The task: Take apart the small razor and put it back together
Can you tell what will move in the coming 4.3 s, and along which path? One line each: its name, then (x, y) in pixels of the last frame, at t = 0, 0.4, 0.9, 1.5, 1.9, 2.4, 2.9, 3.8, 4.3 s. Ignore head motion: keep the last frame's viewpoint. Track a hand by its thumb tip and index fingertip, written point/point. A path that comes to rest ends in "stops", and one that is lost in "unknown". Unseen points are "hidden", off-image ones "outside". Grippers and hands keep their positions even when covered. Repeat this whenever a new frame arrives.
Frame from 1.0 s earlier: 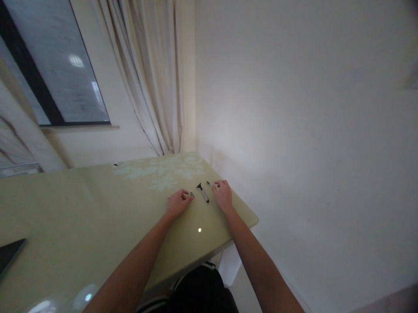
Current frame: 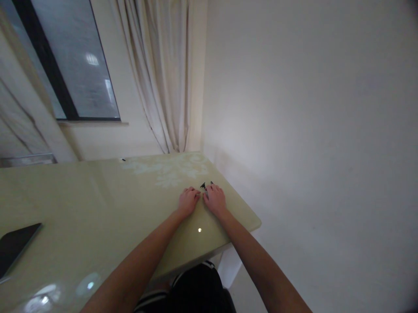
black and silver razor handle: (206, 192) (207, 192) (182, 193) (153, 202) (153, 202) (153, 202) (153, 202) (152, 200) (165, 189)
white toothbrush with dark bristles: (213, 183) (213, 183) (213, 183) (213, 183) (210, 192) (163, 195) (163, 192) (164, 194) hidden
razor blade cartridge: (199, 193) (184, 195) (165, 199) (137, 204) stops
razor blade cartridge: (202, 184) (203, 184) (178, 185) (149, 192) (149, 192) (149, 192) (149, 192) (149, 191) (162, 181)
left hand: (198, 196)/(200, 194) (176, 198)/(181, 195) (139, 202)/(143, 195) (138, 206)/(140, 200) (136, 202)/(136, 200) (136, 203)/(136, 201) (139, 205)/(138, 202) (155, 204)/(148, 213) (160, 203)/(159, 210)
right hand: (204, 194)/(206, 190) (206, 194)/(205, 191) (184, 195)/(181, 194) (175, 189)/(175, 187) (216, 190)/(213, 189) (166, 196)/(163, 192) (145, 210)/(156, 206) (164, 194)/(166, 201) (161, 189)/(158, 193)

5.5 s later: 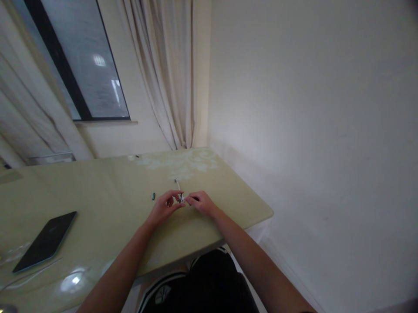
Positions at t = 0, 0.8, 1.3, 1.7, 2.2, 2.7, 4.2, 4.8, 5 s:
black and silver razor handle: (191, 199) (192, 198) (215, 177) (220, 178) (219, 178) (197, 181) (192, 188) stops
razor blade cartridge: (153, 197) (153, 197) (153, 197) (153, 197) (153, 197) (155, 197) (182, 193) stops
razor blade cartridge: (180, 198) (181, 199) (194, 193) (209, 185) stops
left hand: (184, 203)/(182, 193) (184, 204)/(182, 195) (194, 199)/(194, 191) (211, 188)/(208, 184) (186, 185)/(184, 183) (161, 195)/(160, 193) (184, 196)/(181, 188) (184, 197)/(183, 187) (184, 197)/(185, 187)
right hand: (185, 199)/(190, 206) (185, 197)/(192, 206) (209, 174)/(209, 179) (217, 176)/(215, 180) (217, 175)/(214, 180) (195, 177)/(194, 184) (183, 192)/(184, 194) stops

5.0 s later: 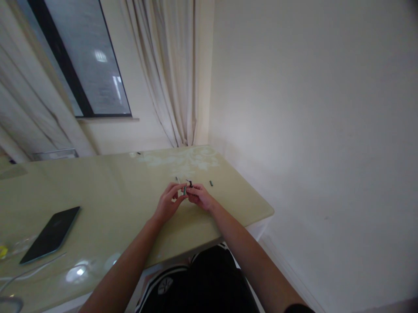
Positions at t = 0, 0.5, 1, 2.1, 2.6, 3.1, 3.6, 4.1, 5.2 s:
black and silver razor handle: (191, 185) (191, 186) (191, 186) (195, 186) (200, 187) (196, 188) (195, 187) (194, 183) (192, 188)
razor blade cartridge: (185, 190) (186, 192) (185, 192) (186, 185) (186, 180) (188, 184) (187, 186) (182, 182) (181, 184)
left hand: (186, 195)/(186, 185) (188, 195)/(187, 186) (187, 195)/(188, 187) (189, 185)/(191, 186) (189, 187)/(187, 179) (189, 189)/(190, 181) (189, 192)/(189, 184) (182, 187)/(183, 180) (184, 190)/(184, 183)
right hand: (186, 190)/(185, 192) (187, 190)/(184, 191) (188, 191)/(185, 193) (190, 186)/(186, 185) (193, 187)/(189, 181) (189, 189)/(188, 188) (188, 189)/(188, 192) (191, 181)/(187, 185) (188, 187)/(182, 187)

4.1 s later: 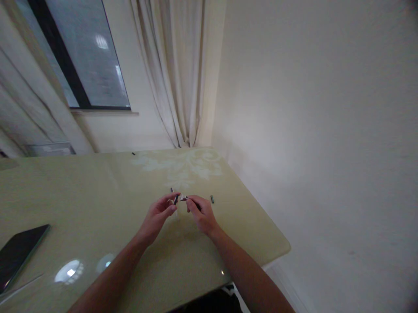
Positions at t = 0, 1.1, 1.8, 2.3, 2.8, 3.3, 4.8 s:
left hand: (176, 205)/(179, 195) (178, 210)/(179, 199) (186, 210)/(186, 201) (182, 210)/(185, 198) stops
right hand: (187, 200)/(182, 204) (183, 208)/(176, 206) stops

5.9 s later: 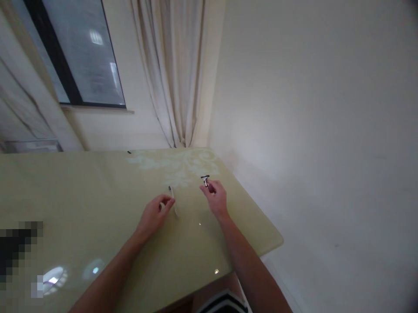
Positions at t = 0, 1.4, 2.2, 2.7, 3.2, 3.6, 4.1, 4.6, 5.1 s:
black and silver razor handle: (208, 185) (218, 199) stops
white toothbrush with dark bristles: (174, 202) (234, 181) (229, 195) (230, 193) (232, 190) (184, 188) (190, 192) stops
razor blade cartridge: (205, 177) (214, 188) stops
razor blade cartridge: hidden (208, 197) (203, 196) (203, 196) (180, 205) (177, 198) stops
left hand: (176, 199)/(173, 203) (211, 199)/(207, 190) (206, 197)/(202, 193) (206, 199)/(203, 194) (183, 208)/(179, 202) (178, 203)/(176, 192) stops
right hand: (202, 186)/(203, 182) (231, 177)/(225, 183) (230, 195)/(228, 195) (231, 189)/(232, 189) (232, 191)/(231, 191) (178, 189)/(179, 197) (177, 196)/(180, 200) stops

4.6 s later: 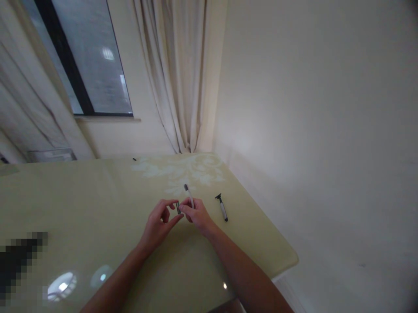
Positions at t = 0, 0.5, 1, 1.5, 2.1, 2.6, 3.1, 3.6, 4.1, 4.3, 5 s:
black and silver razor handle: (223, 209) (223, 209) (223, 209) (223, 209) (223, 209) (223, 209) (220, 208) (157, 206) (153, 214) stops
white toothbrush with dark bristles: (192, 201) (193, 201) (188, 207) (189, 206) (195, 212) (175, 210) (175, 209) (175, 209) (175, 209) (186, 201) (182, 207)
razor blade cartridge: (217, 196) (217, 196) (217, 196) (217, 196) (217, 196) (217, 196) (217, 197) (154, 195) (152, 200) stops
razor blade cartridge: (178, 208) (179, 208) (174, 205) (174, 204) (150, 206) (148, 207) (147, 207) (146, 207) (145, 207) (141, 208) (137, 207)
left hand: (180, 213)/(177, 203) (180, 212)/(179, 201) (176, 208)/(173, 198) (175, 208)/(173, 198) (149, 209)/(148, 202) (147, 210)/(147, 203) (146, 208)/(146, 204) (145, 209)/(145, 204) (144, 210)/(145, 205) (143, 210)/(143, 205) (141, 205)/(140, 203)
right hand: (179, 207)/(183, 209) (180, 206)/(183, 208) (184, 204)/(187, 215) (185, 203)/(185, 214) (188, 198)/(184, 202) (173, 198)/(177, 195) (224, 205)/(222, 205) (159, 204)/(158, 203) (167, 213)/(170, 209) (176, 219)/(173, 215) (180, 214)/(177, 207)

